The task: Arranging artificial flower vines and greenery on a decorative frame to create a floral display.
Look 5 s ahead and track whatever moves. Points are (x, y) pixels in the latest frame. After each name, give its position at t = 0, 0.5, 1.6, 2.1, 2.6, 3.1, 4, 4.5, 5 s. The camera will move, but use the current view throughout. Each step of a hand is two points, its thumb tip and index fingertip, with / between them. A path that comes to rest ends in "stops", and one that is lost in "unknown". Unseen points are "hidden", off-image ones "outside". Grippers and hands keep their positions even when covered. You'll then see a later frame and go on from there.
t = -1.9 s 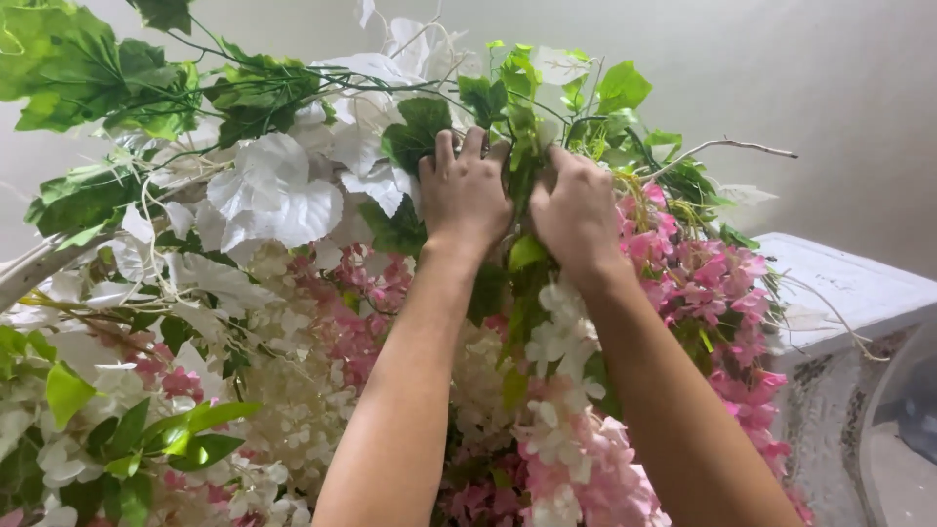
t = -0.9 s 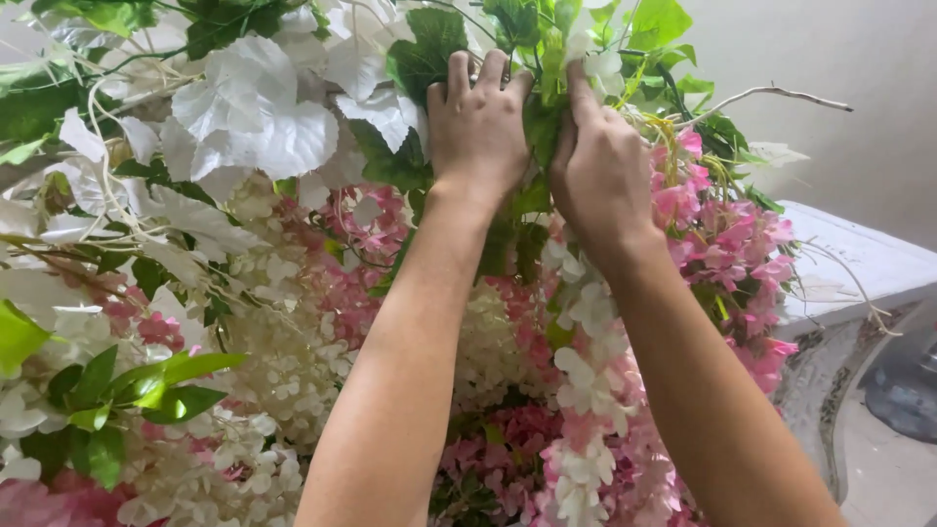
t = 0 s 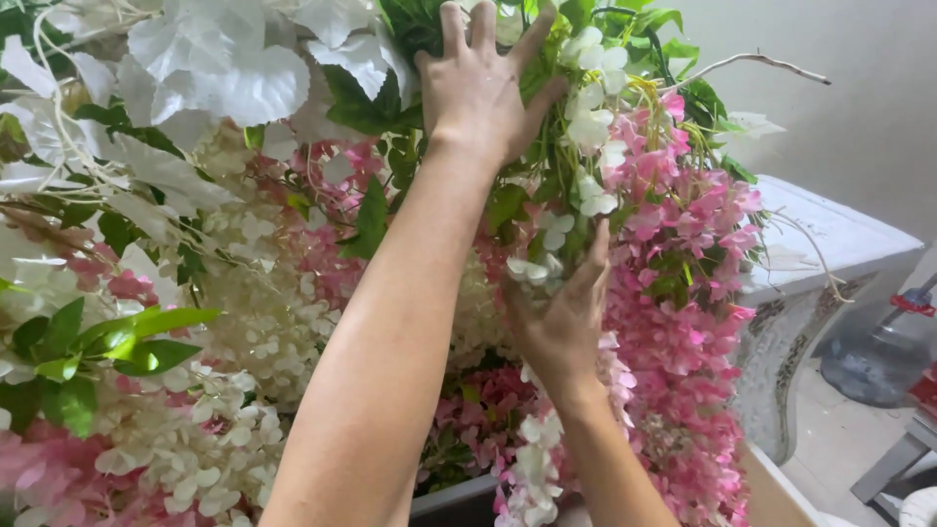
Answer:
white wisteria vine: (559, 249) (537, 239) (528, 274) (543, 278) (551, 282) (555, 280) (577, 244) (565, 223) (566, 225)
right hand: (496, 275)/(604, 222) (515, 269)/(542, 242) (495, 346)/(515, 355) (538, 373)/(542, 372) (525, 375)/(539, 338) (544, 411)/(555, 386) (518, 95)/(587, 25) (498, 114)/(548, 62) (549, 79)/(548, 78)

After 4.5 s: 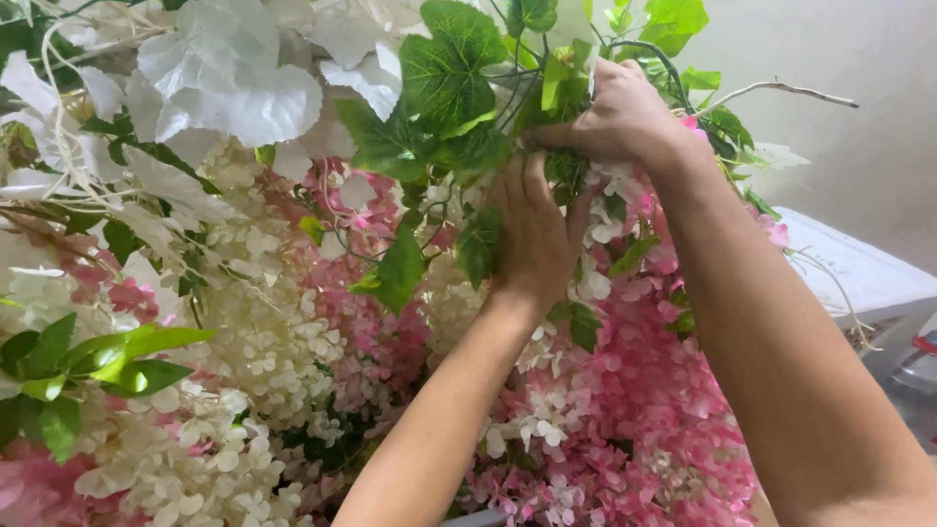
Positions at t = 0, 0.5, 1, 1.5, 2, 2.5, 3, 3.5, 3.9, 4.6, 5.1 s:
white wisteria vine: (589, 263) (588, 265) (587, 266) (582, 271) (580, 279) (590, 340) (561, 302) (551, 323) (586, 333) (652, 307) (674, 303)
pink wisteria vine: (644, 322) (644, 322) (644, 322) (644, 322) (644, 322) (644, 322) (644, 322) (644, 322) (644, 322) (730, 325) (760, 321)
left hand: (593, 188)/(536, 150) (564, 139)/(583, 120) (543, 119)/(580, 67) (556, 102)/(584, 65) (548, 146)/(586, 72) (607, 238)/(603, 154) (570, 388)/(507, 319) (511, 414)/(512, 406) (567, 455)/(534, 412) (590, 490)/(582, 441) (578, 477)/(564, 423)
right hand: (522, 143)/(577, 91) (577, 108)/(576, 107) (563, 101)/(587, 124) (575, 109)/(588, 115) (575, 112)/(582, 118) (616, 229)/(635, 204) (521, 414)/(567, 376) (512, 440)/(546, 391) (587, 436)/(620, 402) (648, 428)/(676, 417) (651, 446)/(697, 419)

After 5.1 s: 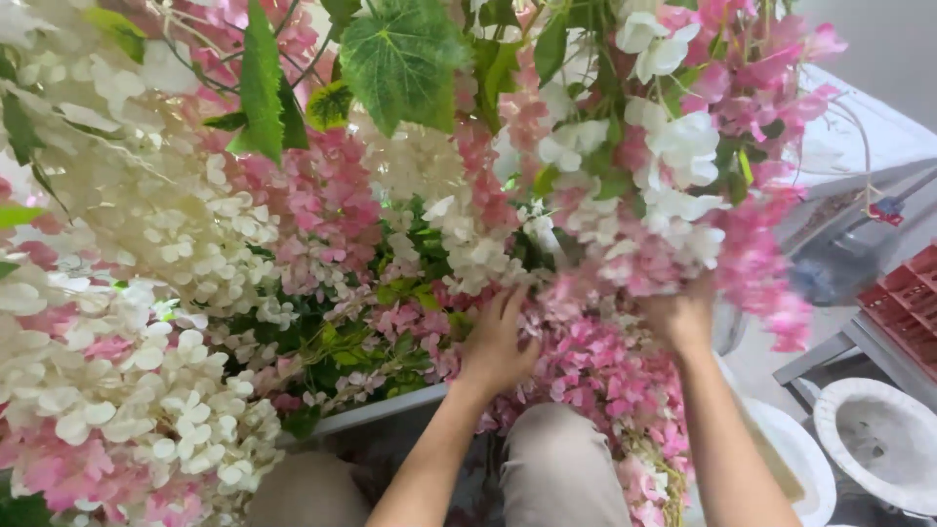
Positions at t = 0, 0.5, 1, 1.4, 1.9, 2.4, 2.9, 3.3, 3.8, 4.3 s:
white wisteria vine: (651, 161) (592, 187) (699, 160) (597, 178) (620, 153) (609, 156) (611, 159) (603, 179) (607, 147) (558, 150)
pink wisteria vine: (747, 176) (704, 184) (758, 193) (700, 173) (718, 125) (670, 145) (678, 145) (686, 195) (677, 137) (683, 190)
left hand: (536, 342)/(524, 292) (554, 366)/(562, 345) (538, 359)/(552, 333) (601, 320)/(512, 242) (638, 202)/(597, 183) (625, 221)/(597, 204) (631, 248)/(599, 226) (585, 311)/(518, 238) (637, 190)/(602, 155) (570, 208)/(527, 171)
right hand: (609, 309)/(657, 282) (555, 338)/(582, 304) (725, 283)/(727, 290) (626, 360)/(653, 319) (696, 171)/(744, 151) (600, 269)/(607, 237) (609, 264)/(617, 253) (685, 287)/(709, 262) (599, 209)/(630, 200) (690, 181)/(720, 165)

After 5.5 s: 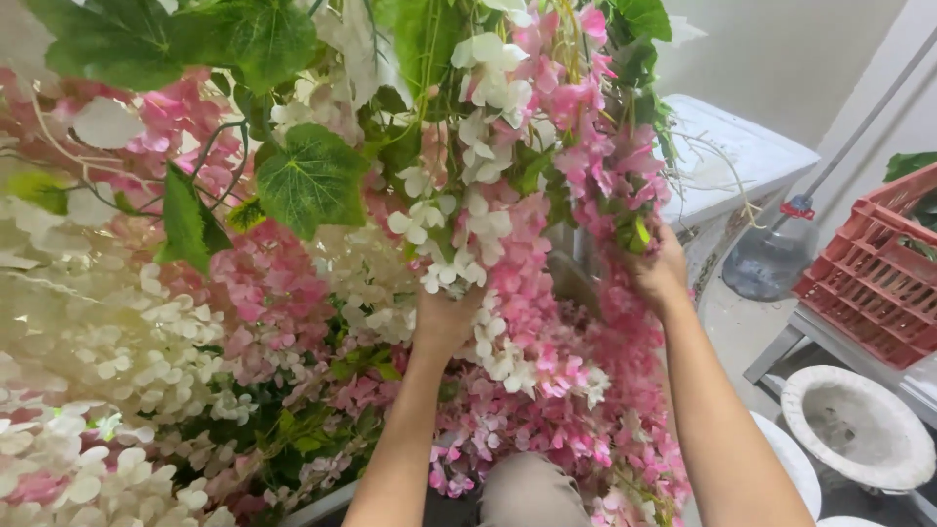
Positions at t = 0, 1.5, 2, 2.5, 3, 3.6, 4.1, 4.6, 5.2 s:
white wisteria vine: (468, 234) (507, 248) (509, 242) (517, 249) stops
pink wisteria vine: (615, 227) (590, 242) (595, 252) (595, 252) (595, 252) hidden hidden hidden hidden
pink and white wisteria vine: (80, 468) (80, 468) (80, 468) (80, 468) (80, 468) (80, 468) outside outside outside
left hand: (489, 276)/(467, 248) (537, 398)/(538, 381) (518, 365)/(500, 327) (344, 372)/(306, 337) (263, 438)/(167, 411) outside outside outside outside
right hand: (590, 248)/(617, 225) (598, 352)/(609, 328) (528, 354)/(525, 344) (392, 355)/(399, 292) (294, 416)/(315, 339) outside/(26, 459) outside outside outside

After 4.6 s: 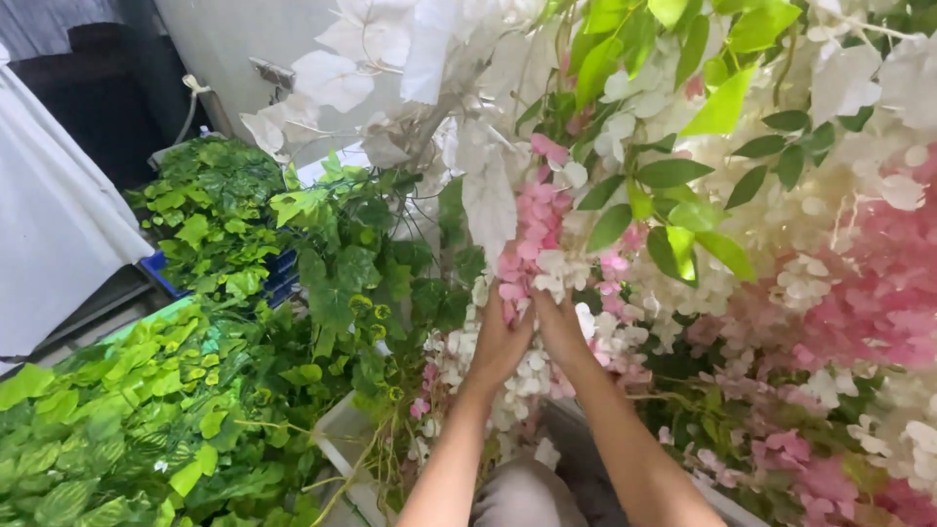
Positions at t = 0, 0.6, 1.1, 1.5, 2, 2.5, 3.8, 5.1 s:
pink and white wisteria vine: (542, 263) (480, 277) (513, 280) (519, 276) (517, 277) (505, 281) (566, 314) (566, 314)
pink wisteria sprig: (798, 468) (798, 468) (798, 468) (798, 468) (798, 468) (798, 468) outside outside
left hand: (550, 301)/(512, 266) (465, 255)/(440, 248) (481, 323)/(446, 277) (479, 355)/(455, 307) (516, 385)/(461, 311) (545, 336)/(474, 278) (705, 419)/(667, 394) (645, 402)/(634, 412)
right hand: (525, 273)/(541, 276) (490, 344)/(521, 297) (497, 395)/(496, 362) (516, 346)/(546, 307) (488, 339)/(522, 314) (488, 339)/(501, 325) (720, 445)/(716, 418) (846, 477)/(838, 447)

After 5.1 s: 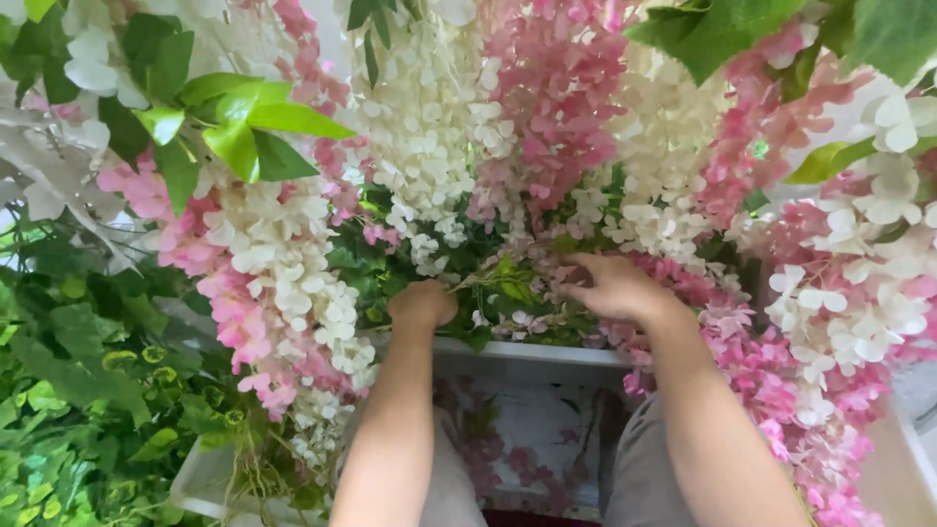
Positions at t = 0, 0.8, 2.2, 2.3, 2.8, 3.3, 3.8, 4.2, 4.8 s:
pink wisteria sprig: (674, 329) (653, 335) (493, 385) (485, 384) (528, 347) (571, 393) (478, 387) stops
pink wisteria sprig: (688, 285) (688, 285) (688, 285) (688, 285) (688, 285) (688, 285) (688, 285) (659, 301) (571, 358)
left hand: (440, 304)/(438, 317) (498, 271)/(473, 286) (556, 295)/(554, 319) (530, 293)/(526, 306) (518, 254)/(497, 228) (532, 267)/(517, 264) (483, 260)/(484, 273) (479, 257)/(493, 278) (448, 243)/(473, 258)
right hand: (562, 293)/(565, 267) (504, 338)/(500, 252) (564, 232)/(562, 249) (557, 235)/(560, 253) (513, 284)/(533, 309) (534, 325)/(559, 339) (543, 294)/(543, 275) (538, 283)/(557, 263) (510, 302)/(516, 290)

